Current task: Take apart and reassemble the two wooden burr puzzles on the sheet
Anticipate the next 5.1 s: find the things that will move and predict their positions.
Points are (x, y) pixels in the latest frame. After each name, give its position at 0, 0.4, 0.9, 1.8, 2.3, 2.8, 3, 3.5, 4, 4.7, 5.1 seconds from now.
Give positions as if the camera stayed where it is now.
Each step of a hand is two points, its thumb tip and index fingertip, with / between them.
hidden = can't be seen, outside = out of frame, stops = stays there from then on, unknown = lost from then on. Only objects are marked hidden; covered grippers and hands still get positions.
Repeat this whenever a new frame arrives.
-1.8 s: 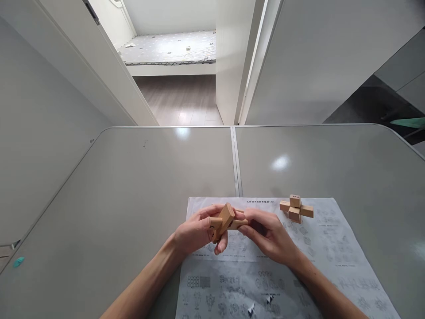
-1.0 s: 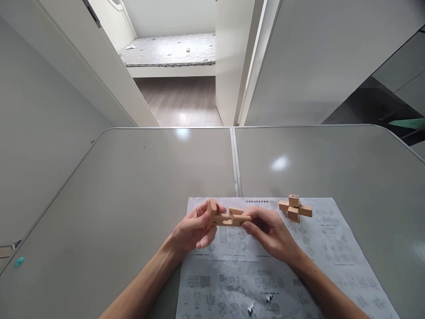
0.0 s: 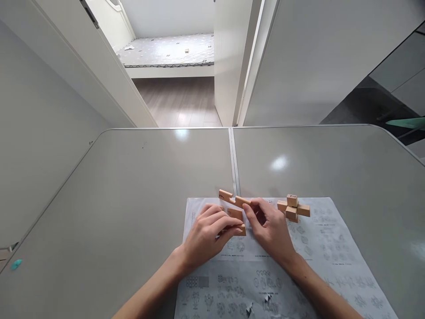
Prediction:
orange wooden slat with closed slot, marked 2: (236, 229) (235, 227) (232, 231) (223, 228) (211, 216) (205, 221) (188, 224) stops
orange wooden slat with narrow side notch: (233, 214) (233, 214) (233, 214) (219, 213) (202, 203) (203, 203) (190, 206) stops
orange wooden slat with open side notch: (234, 199) (234, 199) (231, 202) (220, 201) (202, 192) (204, 193) (190, 196) stops
pale wooden bar with small notch: (292, 212) (292, 212) (292, 212) (292, 212) (292, 212) (292, 212) (292, 212) (290, 213) (267, 225) (229, 229) (233, 240)
pale wooden bar with wide notch: (292, 199) (292, 199) (292, 199) (292, 199) (292, 199) (292, 199) (292, 199) (291, 201) (265, 209) (219, 220) (225, 225)
pale wooden bar with thin neck: (297, 209) (297, 209) (297, 209) (297, 209) (297, 209) (297, 209) (297, 209) (297, 213) (275, 220) (229, 216) (236, 228)
left hand: (241, 229)/(243, 228) (240, 227)/(240, 227) (234, 222)/(237, 214) (225, 211)/(220, 197) (208, 199)/(201, 187) (213, 203)/(207, 190) (213, 204)/(210, 193) (215, 206)/(212, 197) (229, 225)/(233, 214) (235, 241)/(230, 204) (241, 255)/(234, 216)
right hand: (246, 206)/(248, 214) (245, 206)/(244, 209) (245, 206)/(246, 216) (258, 204)/(253, 206) (282, 223)/(277, 226) (305, 223)/(300, 221) (316, 214)/(313, 207) (287, 216)/(291, 195) (262, 226)/(269, 194) (233, 227)/(225, 209) (240, 230)/(239, 233)

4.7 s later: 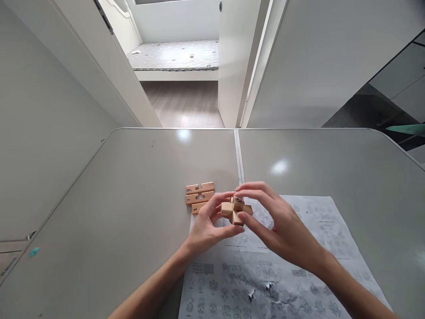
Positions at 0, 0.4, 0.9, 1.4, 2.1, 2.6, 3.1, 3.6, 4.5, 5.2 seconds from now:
pale wooden bar with small notch: (238, 217) (241, 226) (239, 233) (241, 236) (241, 235) (247, 233) (246, 231) (246, 232) (246, 236) (243, 234)
pale wooden bar with wide notch: (228, 209) (233, 214) (233, 220) (234, 223) (235, 221) (242, 235) (240, 231) (240, 231) (244, 233) (255, 229)
pale wooden bar with thin neck: (239, 203) (245, 214) (245, 222) (246, 227) (247, 226) (249, 227) (248, 226) (248, 228) (249, 233) (260, 230)
left hand: (243, 229)/(237, 197) (248, 240)/(241, 208) (244, 244)/(245, 222) (241, 247)/(246, 231) (245, 245)/(242, 219) (252, 243)/(246, 218) (253, 245)/(246, 214) (253, 244)/(246, 215) (250, 248)/(249, 219) (247, 248)/(242, 217)
right hand: (242, 214)/(234, 198) (248, 218)/(246, 220) (250, 227)/(246, 228) (251, 232)/(248, 233) (247, 227)/(268, 239) (250, 218)/(267, 246) (249, 220)/(274, 239) (250, 221)/(274, 240) (251, 223)/(272, 245) (259, 219)/(277, 246)

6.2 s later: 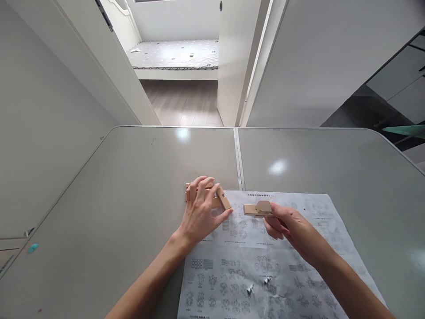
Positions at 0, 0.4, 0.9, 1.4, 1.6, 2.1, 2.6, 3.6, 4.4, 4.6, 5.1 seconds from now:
pale wooden bar with wide notch: (263, 207) (237, 219) (228, 218) (220, 213) (218, 203) (214, 205) (214, 204) (210, 199) stops
pale wooden bar with thin neck: (256, 211) (244, 218) (228, 236) (242, 210) (244, 196) (231, 195) stops
left hand: (229, 206)/(223, 189) (245, 226)/(244, 213) (234, 212)/(229, 223) (222, 194)/(217, 210) (220, 194)/(216, 200) (215, 193)/(213, 193) (212, 190)/(210, 193) (245, 235)/(245, 245) (243, 231)/(246, 237) stops
right hand: (269, 202)/(286, 230) (246, 210)/(260, 232) (234, 240)/(254, 250) (250, 221)/(254, 225) (249, 202)/(255, 211) (234, 202)/(241, 210) (235, 206)/(239, 209) (246, 197)/(247, 207) stops

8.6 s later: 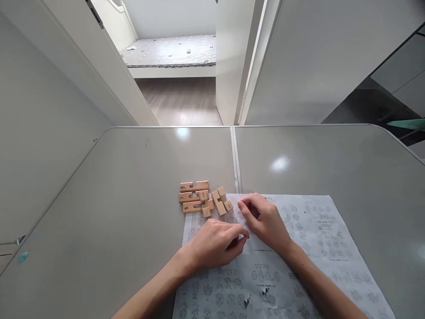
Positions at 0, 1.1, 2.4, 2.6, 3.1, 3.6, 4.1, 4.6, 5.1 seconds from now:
left hand: (239, 237)/(242, 243) (239, 238)/(242, 244) (209, 204)/(214, 207) (192, 187)/(194, 188) (195, 199)/(193, 191) (197, 205)/(191, 197) (196, 206)/(192, 200) (195, 206)/(194, 200) (189, 208)/(185, 204)

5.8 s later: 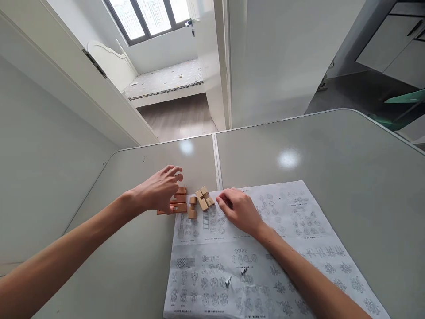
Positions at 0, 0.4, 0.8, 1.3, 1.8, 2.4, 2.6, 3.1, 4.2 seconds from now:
orange wooden slat with closed slot, marked 2: (173, 208) (169, 209) (171, 208) (207, 230) (226, 265) (226, 263) (223, 264) (230, 255) (253, 219)
orange wooden slat with narrow side notch: (177, 198) (174, 199) (175, 197) (212, 215) (236, 250) (229, 250) (224, 249) hidden (238, 212)
orange wooden slat with open side notch: (180, 191) (176, 191) (178, 187) (216, 201) (241, 233) (227, 236) (224, 233) (205, 204) (220, 220)
left hand: (174, 208)/(167, 206) (169, 208)/(163, 206) (169, 206)/(165, 202) (205, 224)/(203, 214) (226, 253)/(214, 249) (227, 235)/(226, 232) (222, 235)/(217, 230) (205, 202)/(202, 205) (217, 216)/(223, 220)
right hand: (219, 198)/(224, 209) (219, 198)/(224, 209) (218, 199)/(224, 209) (230, 192)/(208, 200) (231, 205)/(221, 225) (233, 212)/(210, 225) (226, 216)/(202, 226) (212, 228)/(204, 226) (240, 204)/(239, 204)

